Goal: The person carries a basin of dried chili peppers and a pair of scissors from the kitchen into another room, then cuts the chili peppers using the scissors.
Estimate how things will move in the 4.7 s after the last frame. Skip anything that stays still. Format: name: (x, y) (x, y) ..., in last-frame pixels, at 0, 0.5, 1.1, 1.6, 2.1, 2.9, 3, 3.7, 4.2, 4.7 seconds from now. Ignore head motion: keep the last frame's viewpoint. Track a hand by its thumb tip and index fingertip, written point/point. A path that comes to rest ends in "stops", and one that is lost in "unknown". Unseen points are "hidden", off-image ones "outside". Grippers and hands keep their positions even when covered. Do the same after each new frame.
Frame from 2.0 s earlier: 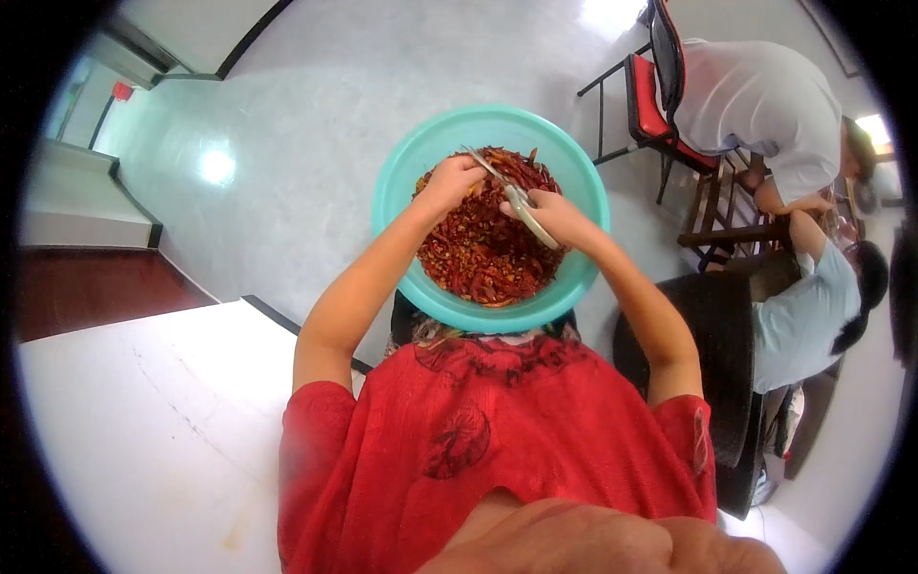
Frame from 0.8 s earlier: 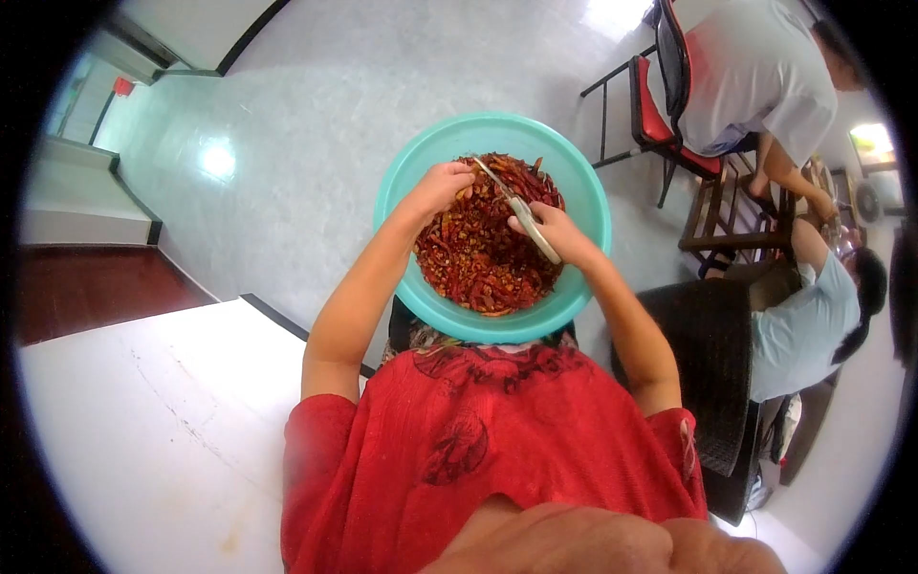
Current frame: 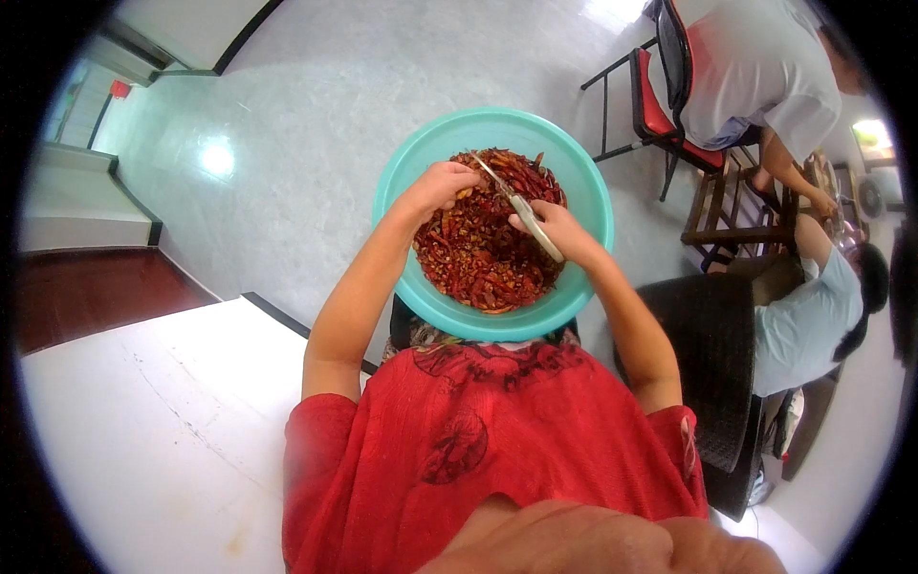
right hand: (509, 220)/(525, 221) (507, 226)/(524, 219) (510, 224)/(530, 228) (509, 228)/(530, 232) (506, 225)/(526, 230) (506, 225)/(529, 233) (507, 223)/(531, 234) (505, 225)/(525, 231) (504, 227)/(527, 242) (505, 222)/(524, 224)

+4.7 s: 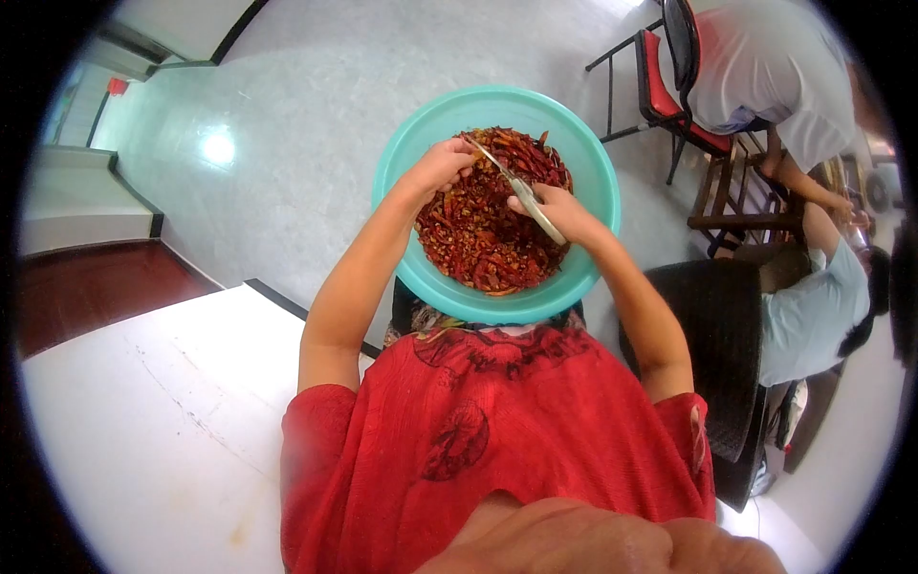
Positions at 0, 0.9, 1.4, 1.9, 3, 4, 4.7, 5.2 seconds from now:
left hand: (472, 160)/(476, 157) (475, 166)/(476, 171) (470, 166)/(471, 174) (477, 160)/(479, 162) (475, 161)/(478, 165) (476, 167)/(471, 180) (475, 165)/(474, 173) (475, 164)/(478, 172)
right hand: (509, 201)/(529, 204) (504, 210)/(532, 223) (507, 206)/(532, 218) (508, 205)/(529, 209) (508, 204)/(530, 209) (506, 208)/(526, 216) (506, 207)/(524, 208) (503, 210)/(528, 222)

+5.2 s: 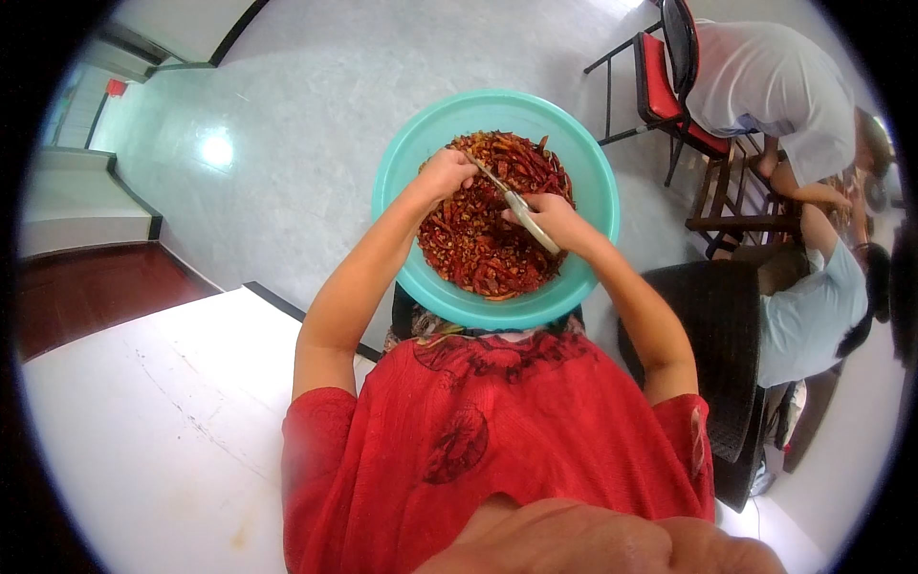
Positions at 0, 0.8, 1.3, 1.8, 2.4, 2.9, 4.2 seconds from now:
scissors with pale handles: (515, 201) (550, 179) (563, 183) (544, 167) (515, 195) stops
left hand: (474, 169)/(477, 176) (482, 160)/(488, 150) (520, 153)/(528, 140) (472, 157)/(473, 153) (469, 175)/(475, 163) (470, 173)/(475, 163) (475, 168)/(479, 164)
right hand: (502, 214)/(527, 226) (539, 185)/(549, 206) (548, 191)/(553, 201) (536, 176)/(536, 191) (505, 208)/(523, 216) stops

